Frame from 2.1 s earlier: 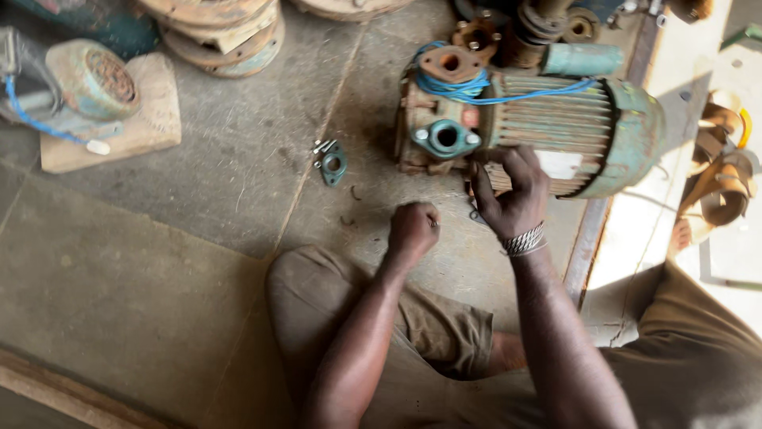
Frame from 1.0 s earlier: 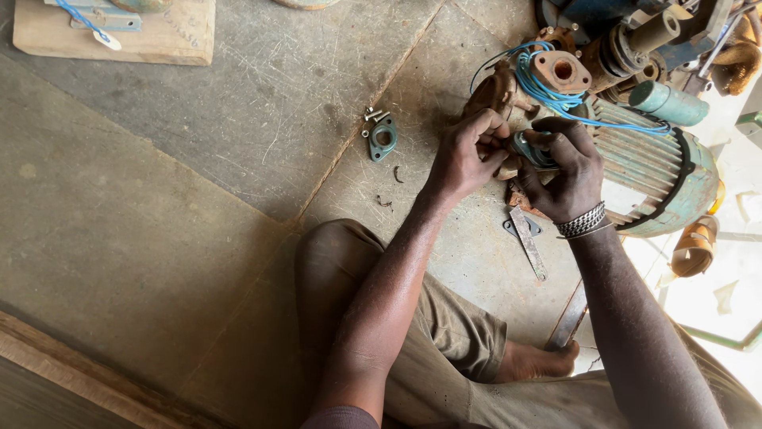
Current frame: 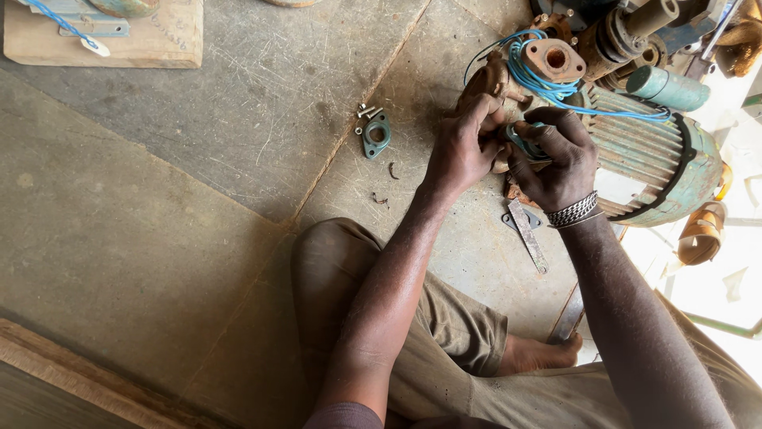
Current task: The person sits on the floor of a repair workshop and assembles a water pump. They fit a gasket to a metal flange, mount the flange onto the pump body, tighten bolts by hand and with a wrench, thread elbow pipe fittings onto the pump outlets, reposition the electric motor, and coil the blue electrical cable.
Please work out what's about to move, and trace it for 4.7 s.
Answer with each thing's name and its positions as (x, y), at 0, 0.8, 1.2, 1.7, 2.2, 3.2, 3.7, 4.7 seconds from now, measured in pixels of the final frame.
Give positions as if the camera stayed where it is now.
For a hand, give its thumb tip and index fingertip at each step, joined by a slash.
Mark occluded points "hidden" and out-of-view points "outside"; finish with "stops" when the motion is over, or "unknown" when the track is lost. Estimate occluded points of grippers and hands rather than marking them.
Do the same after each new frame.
steel hex bolt: (511, 132) (505, 133) (507, 134) (507, 132) (508, 132) (507, 132) (502, 134) (489, 134)
left hand: (502, 139)/(497, 117) (492, 138)/(486, 108) (494, 137)/(483, 105) (498, 138)/(495, 98) (498, 146)/(489, 96) (500, 147)/(497, 102) (492, 143)/(498, 100) (479, 142)/(482, 133)

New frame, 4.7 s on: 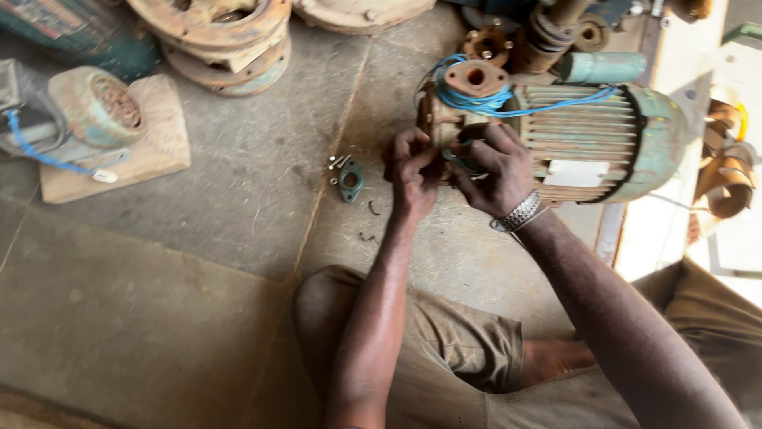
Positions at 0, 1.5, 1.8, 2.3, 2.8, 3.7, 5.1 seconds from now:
left hand: (444, 161)/(442, 152) (445, 165)/(443, 153) (454, 159)/(447, 152) (448, 157)/(445, 158) (454, 177)/(435, 128) (441, 169)/(433, 150) (388, 114)/(383, 90)
right hand: (452, 164)/(457, 150) (465, 163)/(470, 134) (448, 153)/(463, 152) (446, 153)/(458, 148) (628, 148)/(664, 122) (614, 142)/(657, 107) (656, 36)/(653, 45)

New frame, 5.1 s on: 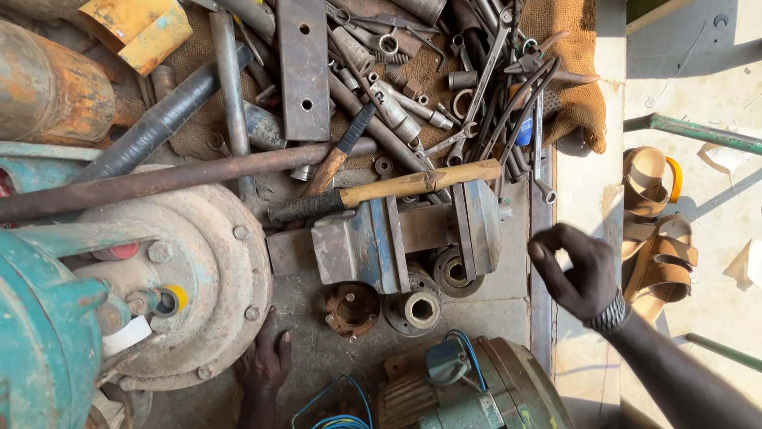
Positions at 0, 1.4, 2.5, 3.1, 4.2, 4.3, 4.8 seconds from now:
small steel open-end wrench: (538, 155) (554, 153) (461, 414) (457, 418) (426, 419) (425, 419) outside
left hand: (287, 333)/(272, 308) (287, 317)/(269, 291) outside outside/(417, 421) outside/(421, 420) stops
right hand: (537, 246)/(538, 246) (539, 170)/(552, 166) (471, 419)/(474, 410) outside/(476, 421) outside/(430, 419) outside/(426, 419) outside

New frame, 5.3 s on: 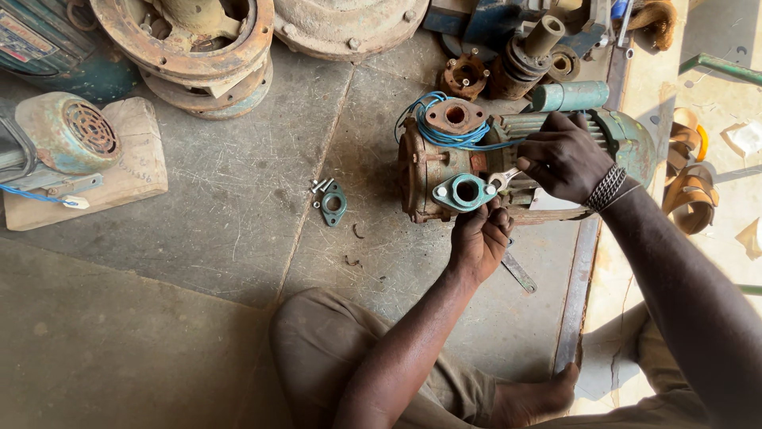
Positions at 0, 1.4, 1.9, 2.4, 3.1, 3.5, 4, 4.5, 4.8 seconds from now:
small steel open-end wrench: (514, 172) (524, 167) (503, 165) (509, 180) (504, 164) (504, 168) (517, 172) (453, 233) (437, 229)
left hand: (480, 202)/(488, 198) (471, 187)/(487, 186) (478, 189)/(484, 187) (475, 183)/(486, 191) (476, 187)/(484, 189) (479, 184)/(485, 184) (482, 181)/(492, 188) (450, 199)/(441, 174) (443, 211)/(443, 182)
right hand: (516, 165)/(523, 163) (515, 170)/(535, 168) (509, 166)/(502, 151) (512, 181)/(525, 178) (514, 165)/(507, 150) (509, 168)/(499, 152) (519, 173)/(532, 166) (456, 237)/(442, 239) (440, 223)/(426, 222)

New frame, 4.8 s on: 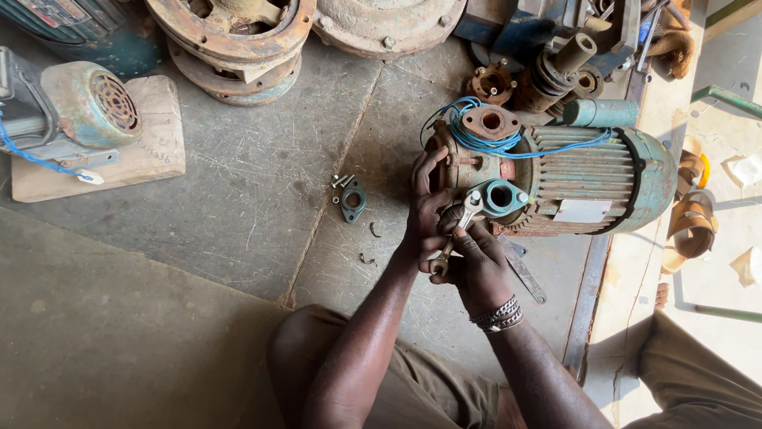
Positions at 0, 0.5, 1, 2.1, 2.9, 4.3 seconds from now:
small steel open-end wrench: (457, 234) (438, 197) (462, 226) (463, 239) (449, 198) (442, 214)
left hand: (466, 216)/(467, 188) (443, 209)/(447, 190) (465, 199)/(467, 181) (464, 203)/(459, 198) (463, 210)/(458, 203) (466, 217)/(459, 204)
right hand: (461, 229)/(447, 226) (445, 188)/(430, 182) (464, 224)/(446, 228) (469, 240)/(449, 251) (434, 165)/(420, 167) (455, 199)/(424, 205)

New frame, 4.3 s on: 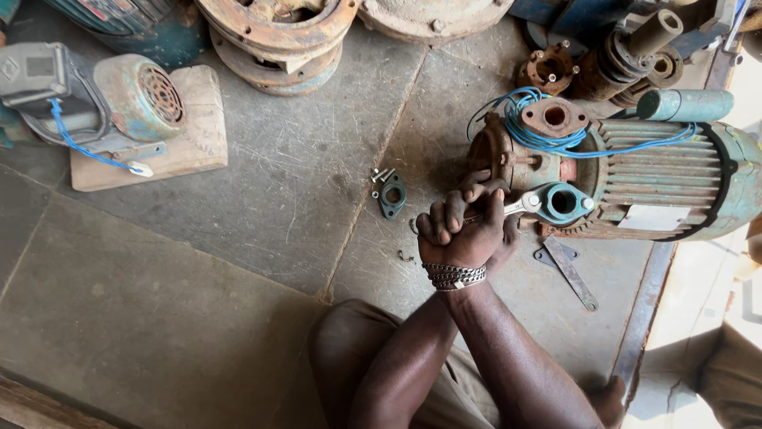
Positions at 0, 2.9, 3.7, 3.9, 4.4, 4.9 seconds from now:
small steel open-end wrench: (491, 213) (525, 264) stops
metal elbow pipe fitting: hidden outside (556, 275) (541, 263) (511, 262) (479, 241)
metal elbow pipe fitting: hidden outside (617, 285) (616, 290) (594, 292) (521, 283)
left hand: (516, 216)/(508, 201) (554, 270)/(546, 239) (556, 287)/(565, 272) (540, 273)/(553, 262) (508, 254)/(523, 257) (486, 243)/(484, 234)
right hand: (507, 199)/(474, 205) outside (606, 306)/(606, 262) (628, 288)/(599, 266) (603, 287)/(577, 263) (529, 316)/(506, 281)

